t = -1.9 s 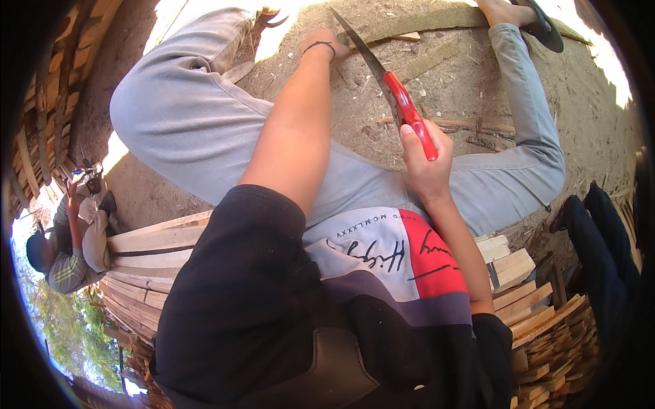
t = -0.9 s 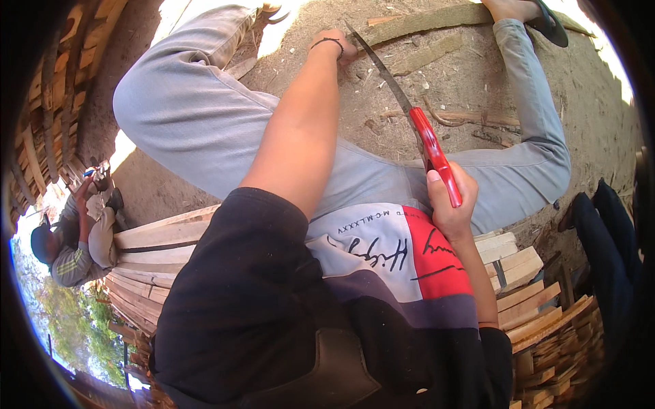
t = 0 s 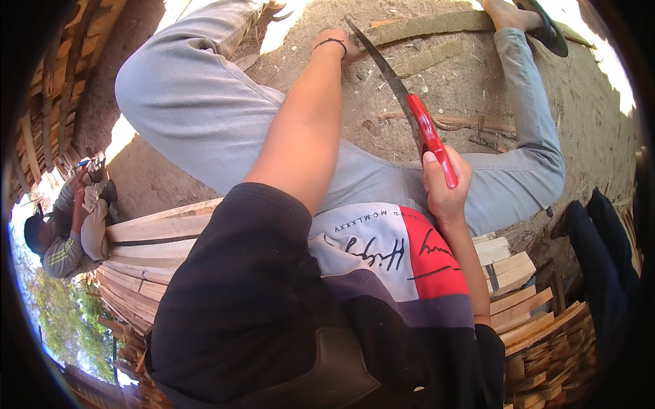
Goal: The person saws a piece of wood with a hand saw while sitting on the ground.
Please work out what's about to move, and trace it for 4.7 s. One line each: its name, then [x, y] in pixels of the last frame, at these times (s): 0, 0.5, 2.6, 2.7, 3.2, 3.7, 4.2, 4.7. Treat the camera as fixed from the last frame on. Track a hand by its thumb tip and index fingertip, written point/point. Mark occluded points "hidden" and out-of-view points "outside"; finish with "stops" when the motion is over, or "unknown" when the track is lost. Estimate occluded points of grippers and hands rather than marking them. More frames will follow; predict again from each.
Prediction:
hand saw with red handle: [412, 100] [409, 98] [475, 72] [470, 70] [430, 76] [391, 74] [399, 74] [403, 76]
long wooden plank with bark: [438, 24] [440, 22] [457, 7] [457, 9] [448, 13] [445, 12] [443, 11] [437, 15]
left hand: [349, 55]/[341, 45] [344, 53]/[341, 45] [338, 34]/[336, 16] [340, 38]/[338, 22] [356, 41]/[352, 51] [354, 42]/[351, 49] [347, 26]/[348, 38] [358, 55]/[354, 58]
right hand: [426, 154]/[428, 169] [420, 150]/[422, 164] [464, 155]/[464, 166] [460, 150]/[462, 160] [434, 147]/[442, 160] [404, 128]/[417, 144] [412, 128]/[418, 145] [427, 128]/[432, 147]

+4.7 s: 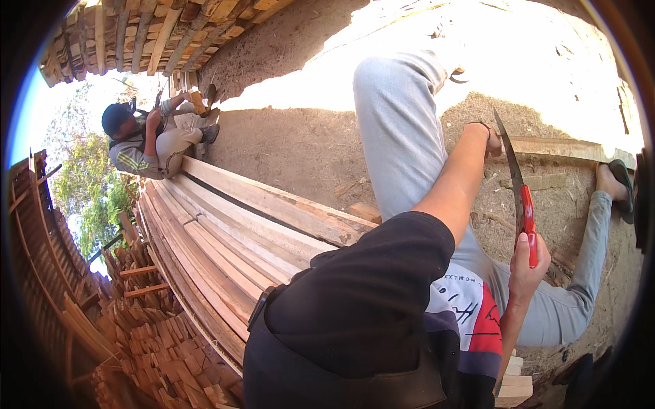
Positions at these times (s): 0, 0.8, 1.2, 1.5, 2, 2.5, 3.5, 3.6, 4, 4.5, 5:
hand saw with red handle: [524, 190] [518, 150] [522, 189] [520, 189] [525, 199] [526, 204] [527, 215] [529, 179] [531, 218] [526, 232] [533, 225]
left hand: [492, 157]/[487, 157] [485, 156]/[483, 144] [487, 155]/[484, 143] [489, 155]/[484, 140] [489, 154]/[483, 142] [488, 153]/[482, 140] [486, 146]/[482, 141] [489, 145]/[486, 140] [490, 148]/[485, 135] [491, 143]/[486, 131] [491, 146]/[487, 137]
right hand: [523, 235]/[520, 250] [519, 184]/[516, 200] [518, 232]/[514, 248] [515, 230]/[512, 247] [523, 240]/[516, 255] [521, 243]/[516, 259] [522, 258]/[518, 273] [526, 221]/[521, 237] [526, 265]/[518, 279] [517, 274]/[512, 289] [526, 270]/[518, 281]

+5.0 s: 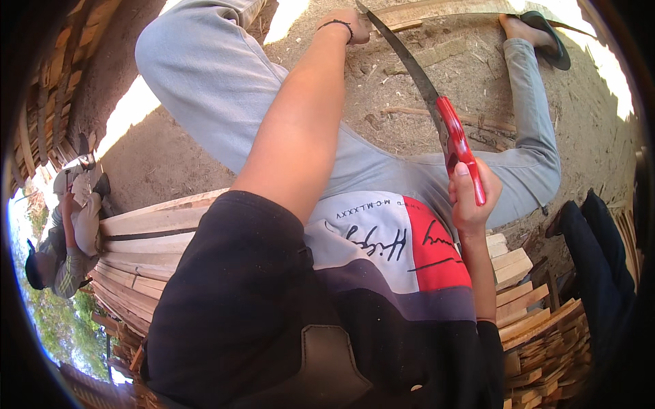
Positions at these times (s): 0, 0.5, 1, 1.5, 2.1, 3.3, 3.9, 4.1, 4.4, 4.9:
hand saw with red handle: [443, 104] [434, 106] [434, 90] [426, 82] [405, 55] [405, 38] [413, 59] [431, 96] [426, 79] [424, 70]
long wooden plank with bark: [446, 7] [457, 11] [458, 10] [449, 6] [448, 9] [459, 11] [453, 14] stops
right hand: [456, 159]/[452, 173] [440, 163]/[445, 180] [442, 141]/[446, 162] [440, 135]/[445, 155] [417, 106]/[426, 128] [417, 91]/[421, 112] [429, 113]/[431, 133] [440, 144]/[438, 163] [441, 135]/[442, 155] [440, 126]/[439, 145]

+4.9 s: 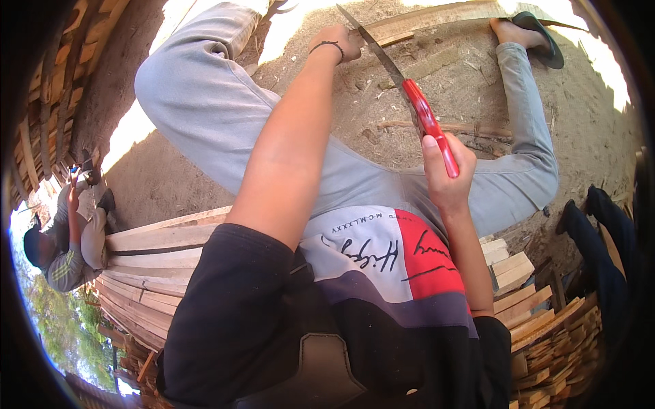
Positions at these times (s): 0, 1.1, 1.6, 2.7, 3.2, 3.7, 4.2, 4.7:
hand saw with red handle: [408, 86] [423, 110] [406, 86] [448, 52] [384, 66] [393, 72] [373, 52] [402, 94]
left hand: [349, 48]/[343, 42] [350, 58]/[345, 55] [353, 59]/[344, 59] [351, 55]/[345, 50] [355, 57]/[348, 56] [351, 52]/[346, 52] stops
right hand: [428, 140]/[429, 158] [435, 162]/[438, 178] [428, 135]/[431, 153] [488, 137]/[473, 150] [403, 112]/[411, 131] [414, 119]/[416, 138] [391, 92]/[400, 112] [421, 149]/[431, 171]

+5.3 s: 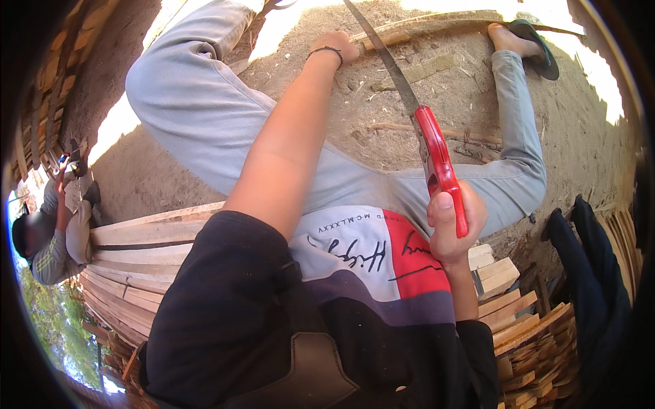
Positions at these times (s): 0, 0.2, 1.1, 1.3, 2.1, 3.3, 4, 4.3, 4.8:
hand saw with red handle: [423, 112] [390, 43] [378, 48] [398, 77] [456, 130] [382, 50] [410, 101] [396, 66] [398, 93]
left hand: [348, 50]/[343, 45] [349, 51]/[345, 46] [352, 51]/[346, 50] [351, 49]/[345, 49] [351, 48]/[346, 52] [338, 23]/[340, 36] [333, 25]/[336, 34] stops
right hand: [436, 187]/[436, 199] [413, 103]/[413, 124] [399, 85]/[401, 110] [420, 125]/[418, 147] [493, 197]/[472, 211] [398, 95]/[398, 114] [424, 162]/[425, 182] [412, 129]/[413, 149] [412, 146]/[415, 167]

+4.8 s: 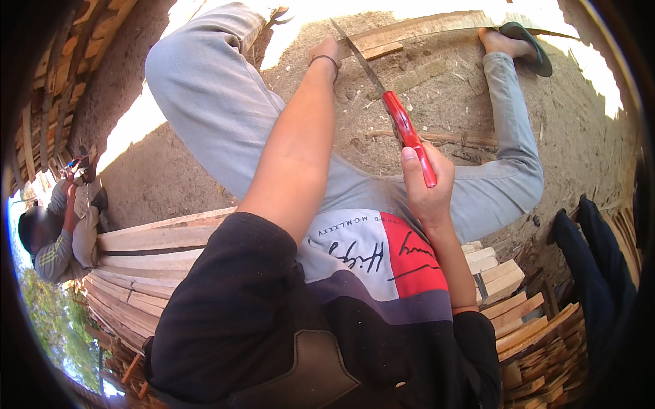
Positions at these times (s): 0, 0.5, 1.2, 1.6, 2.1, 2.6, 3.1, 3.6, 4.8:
hand saw with red handle: [389, 97] [380, 72] [398, 91] [404, 105] [412, 112] [407, 105] [406, 104] [392, 81] [405, 77]
long wooden plank with bark: [424, 25] [427, 27] [401, 31] [418, 27] [384, 39] [384, 37] [377, 37] [384, 36] [432, 26]
left hand: [327, 40]/[331, 48] [330, 40]/[328, 53] [329, 42]/[328, 54] [333, 41]/[330, 48] [329, 43]/[327, 52] [328, 41]/[326, 52] [330, 37]/[329, 51] [334, 39]/[329, 51] [339, 31]/[336, 44]
right hand: [404, 147]/[409, 169] [396, 115]/[397, 137] [416, 145]/[412, 164] [424, 156]/[424, 173] [429, 170]/[423, 190] [425, 157]/[419, 177] [424, 158]/[419, 174] [410, 125]/[408, 145] [436, 123]/[426, 143]

